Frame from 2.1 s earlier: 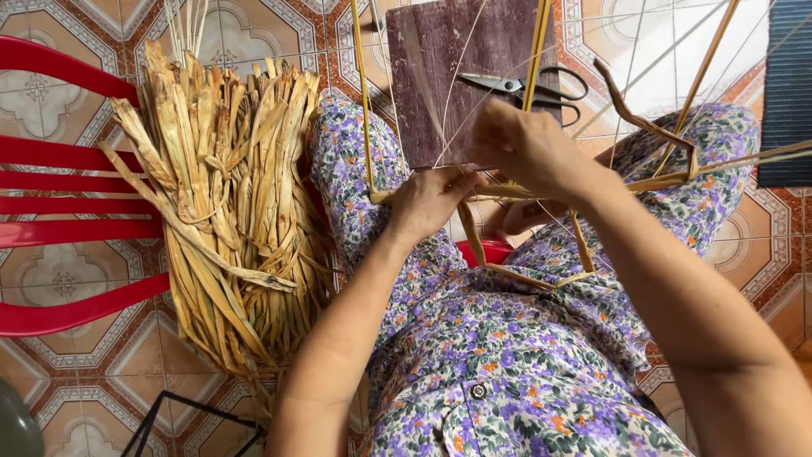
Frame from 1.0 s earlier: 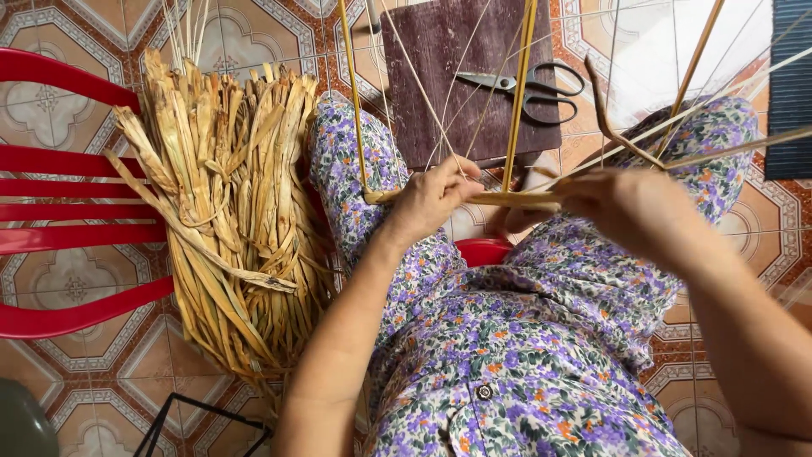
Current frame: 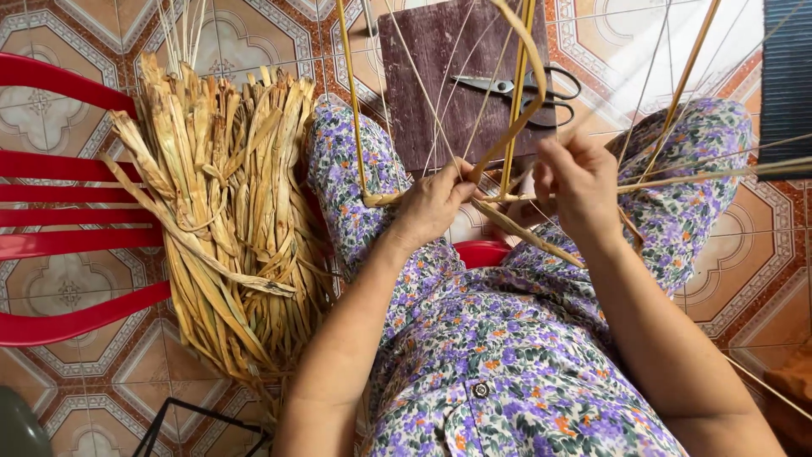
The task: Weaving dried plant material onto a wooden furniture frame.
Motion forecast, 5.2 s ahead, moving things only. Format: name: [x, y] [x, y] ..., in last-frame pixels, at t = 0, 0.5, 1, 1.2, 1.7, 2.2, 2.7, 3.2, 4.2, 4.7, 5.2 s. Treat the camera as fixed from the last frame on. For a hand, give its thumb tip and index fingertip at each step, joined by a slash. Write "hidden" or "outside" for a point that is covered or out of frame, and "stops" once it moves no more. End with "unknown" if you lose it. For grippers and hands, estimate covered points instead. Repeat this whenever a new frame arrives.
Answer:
rectangular furniture frame with thin spokes: [518, 83] [521, 81] [520, 84] [520, 83] [516, 85] [525, 68] [523, 74] [522, 81] [514, 79] stops
brownish dried plant strand: [546, 244] [544, 242] [517, 222] [512, 219] [534, 197] [500, 88] [524, 67] [526, 116] [637, 128] [565, 148] [546, 173]
pale yellow dried plant strand: [538, 76] [669, 150] [669, 139] [674, 120] [673, 126] [681, 128] [676, 144] [671, 147] [669, 143] [661, 153] [657, 139]
left hand: [472, 182]/[472, 176] [495, 192]/[489, 189] [496, 190]/[472, 188] [497, 192]/[485, 178] [505, 197]/[495, 184] [505, 188]/[493, 185] [498, 174]/[500, 174] [506, 207]/[502, 172] [502, 192]/[517, 176] [506, 191]/[517, 170] [527, 180]/[525, 175]
right hand: [542, 150]/[540, 158] [491, 164]/[500, 151] [506, 222]/[508, 201] [515, 220]/[510, 200] [548, 182]/[543, 179] [505, 145]/[513, 136] [524, 140]/[515, 118] [568, 175]/[569, 172] [548, 199]/[558, 191] [534, 200]/[546, 206] [542, 189]/[539, 180]

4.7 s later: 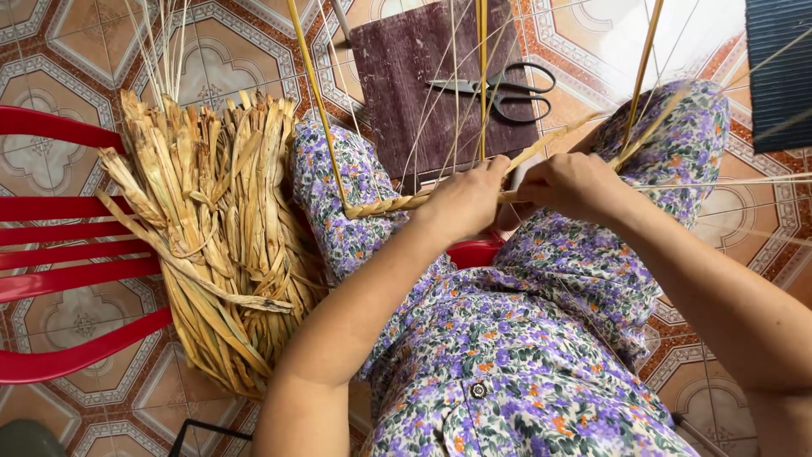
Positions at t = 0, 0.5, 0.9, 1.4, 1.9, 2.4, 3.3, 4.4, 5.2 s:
brownish dried plant strand: [546, 142] [528, 169] [514, 190] [535, 243] [526, 250] [533, 254] [534, 256] [553, 281] [573, 121]
pale yellow dried plant strand: [641, 140] [635, 127] [628, 114] [634, 142] [634, 138] [654, 141] [625, 125] [674, 218] [622, 204]
left hand: [491, 190]/[500, 169] [511, 178]/[508, 172] [506, 173]/[503, 166] [513, 168]/[514, 162] [508, 166]/[509, 163] [514, 181]/[513, 175] [506, 176]/[510, 174] [499, 164]/[503, 162] [515, 172]/[508, 170]
right hand: [519, 197]/[533, 201] [525, 186]/[522, 177] [525, 186]/[535, 179] [552, 251]/[557, 217] [550, 211]/[539, 195] [527, 183]/[522, 180] [539, 175]/[537, 152] [728, 305]/[706, 257] [629, 224]/[596, 232]

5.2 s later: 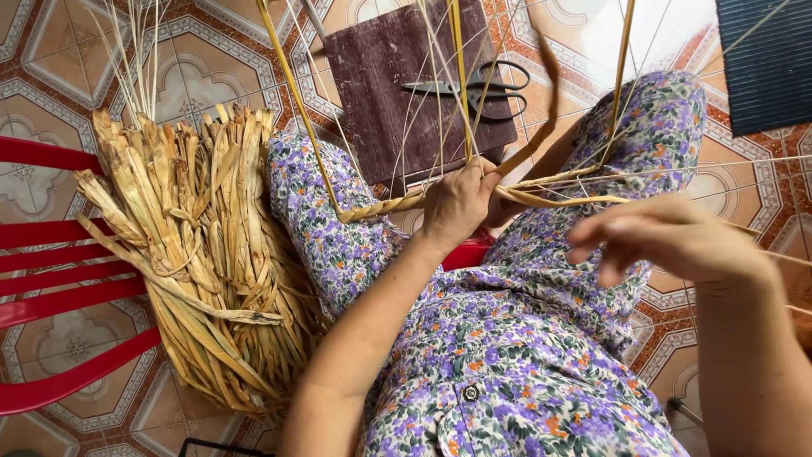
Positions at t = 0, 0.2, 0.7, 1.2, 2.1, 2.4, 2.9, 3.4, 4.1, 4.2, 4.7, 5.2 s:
brownish dried plant strand: [548, 121] [563, 140] [568, 135] [593, 137] [605, 143] [598, 122] [509, 252] [535, 290] [585, 269] [587, 267] stops
pale yellow dried plant strand: [603, 199] [650, 211] [636, 209] [652, 199] [685, 273] [699, 193] [596, 94] [587, 114] [630, 130] [632, 130] [653, 138] [648, 146]
left hand: [496, 174]/[489, 173] [491, 176]/[490, 172] [493, 172]/[492, 170] [508, 176]/[504, 175] [498, 167]/[494, 158] [506, 189]/[509, 168] [508, 175]/[502, 168] [504, 174]/[501, 168] [517, 175]/[515, 177] [518, 177]/[514, 181] stops
right hand: [608, 220]/[577, 230] [548, 204]/[539, 196] [517, 171]/[514, 170] [523, 186]/[533, 173] [544, 215]/[554, 197] [558, 191]/[560, 182] [524, 244]/[523, 241] [567, 177]/[562, 173] [536, 191]/[538, 181] [540, 190]/[539, 181] [561, 185]/[556, 178] [564, 184]/[560, 176]

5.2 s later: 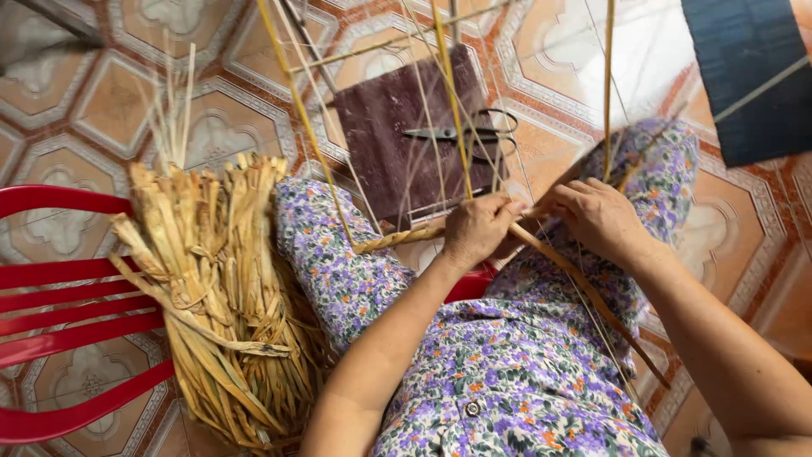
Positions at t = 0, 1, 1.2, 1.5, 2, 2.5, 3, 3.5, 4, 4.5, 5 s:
rectangular furniture frame with thin spokes: [454, 108] [446, 120] [446, 117] [449, 120] [449, 119] [450, 118] [442, 121] [443, 121] [442, 123] [443, 122] [448, 120]
brownish dried plant strand: [590, 289] [542, 209] [666, 197] [577, 179] [583, 184] [643, 232] [551, 204] [539, 206] [543, 210] [640, 238] [520, 286]
pale yellow dried plant strand: [632, 171] [684, 166] [697, 164] [528, 226] [522, 259] [575, 290] [574, 292] [580, 286] [533, 221] [580, 138] [603, 126]
left hand: [517, 205]/[512, 211] [523, 206]/[518, 195] [526, 205]/[521, 203] [520, 197]/[518, 196] [520, 194]/[520, 193] [528, 195]/[529, 198] [526, 190]/[523, 200] [530, 196]/[498, 191] [527, 192]/[522, 187] stops
right hand: [557, 209]/[552, 202] [563, 211]/[570, 204] [549, 198]/[554, 193] [534, 245]/[541, 238] [544, 252]/[534, 235] [553, 201]/[547, 192] [560, 200]/[573, 197] [543, 208]/[563, 206] [546, 234]/[558, 231] [540, 218]/[551, 213] [576, 220]/[572, 198]

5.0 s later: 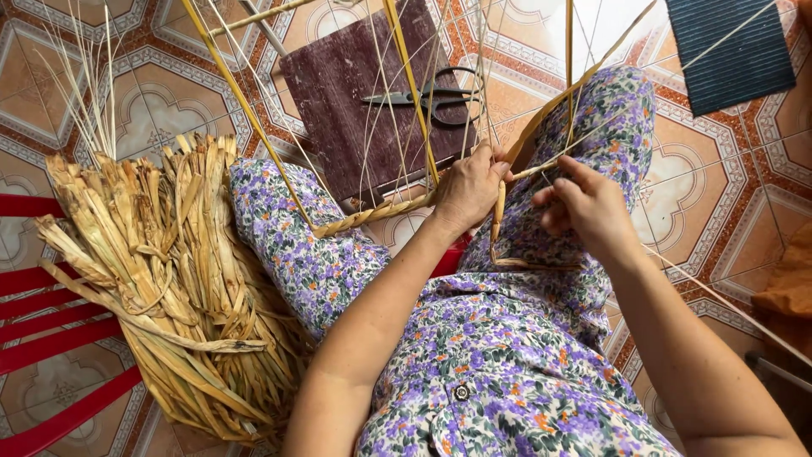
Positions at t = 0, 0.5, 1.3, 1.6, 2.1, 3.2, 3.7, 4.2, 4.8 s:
brownish dried plant strand: [501, 260] [570, 244] [569, 243] [572, 249] stops
pale yellow dried plant strand: [577, 85] [612, 130] [671, 206] [667, 208] [674, 208] [672, 209] [677, 207] [688, 216] [658, 214]
long golden dried plant strand: hidden hidden hidden hidden hidden hidden [174, 190] [122, 152] [393, 240]
left hand: [503, 163]/[500, 160] [517, 163]/[521, 162] [516, 148]/[520, 151] [409, 143]/[414, 127] [330, 196]/[334, 188] [212, 224]/[197, 216] [224, 203]/[169, 165] [138, 174]/[135, 176] [524, 211]/[525, 192]
right hand: [553, 187]/[548, 164] [529, 140]/[528, 141] [541, 174]/[534, 166] [547, 166]/[538, 167] [543, 166]/[541, 166] [549, 169]/[546, 163] [549, 169]/[547, 164] [549, 171]/[546, 164] [598, 200]/[587, 179]

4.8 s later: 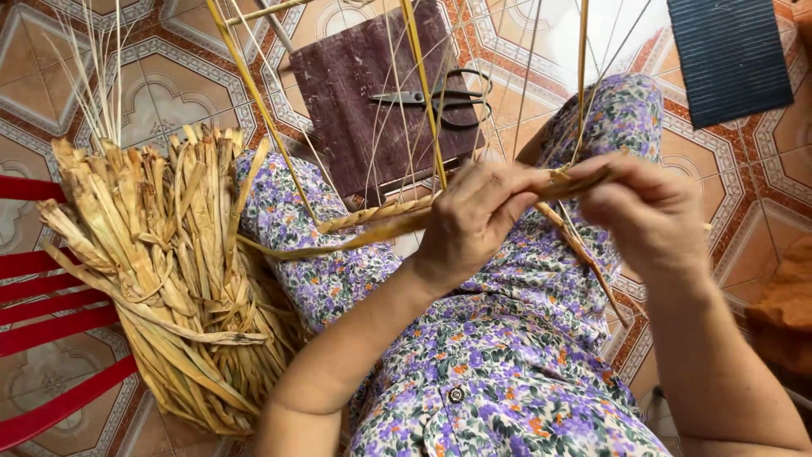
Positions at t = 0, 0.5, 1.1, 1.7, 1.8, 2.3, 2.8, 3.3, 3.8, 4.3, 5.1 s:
rectangular furniture frame with thin spokes: [425, 86] [425, 88] [418, 89] [416, 86] [416, 88] [418, 92] [415, 92] [413, 89] [410, 94] [414, 93] [416, 89]
brownish dried plant strand: [586, 256] [584, 254] [585, 250] [593, 256] [607, 272] [633, 194] [662, 109] [600, 134] [611, 145] [613, 142] [613, 136]
pale yellow dried plant strand: [660, 212] [635, 209] [678, 218] [658, 230] [660, 229] hidden hidden hidden [616, 198] [600, 231] [587, 251]
long golden dried plant strand: [400, 225] [559, 177] [639, 176] [643, 173] [651, 172] [651, 174] [659, 171] [649, 180] [572, 269] [566, 255] [561, 256]
left hand: [533, 197]/[536, 178] [539, 184]/[540, 161] [526, 181]/[528, 167] [527, 164]/[520, 157] [529, 161]/[521, 155] [531, 169]/[536, 165] [543, 176]/[543, 171] [529, 164]/[530, 163] [528, 165]/[531, 166] [529, 168]/[533, 169] [532, 168]/[536, 171]
right hand: [605, 192]/[595, 171] [666, 163]/[657, 160] [541, 168]/[546, 160] [537, 170]/[543, 162] [535, 194]/[551, 179] [544, 183]/[552, 179] [553, 156]/[562, 154] [532, 209]/[546, 213] [632, 223]/[624, 213] [591, 209]/[583, 186] [586, 182]/[579, 175]

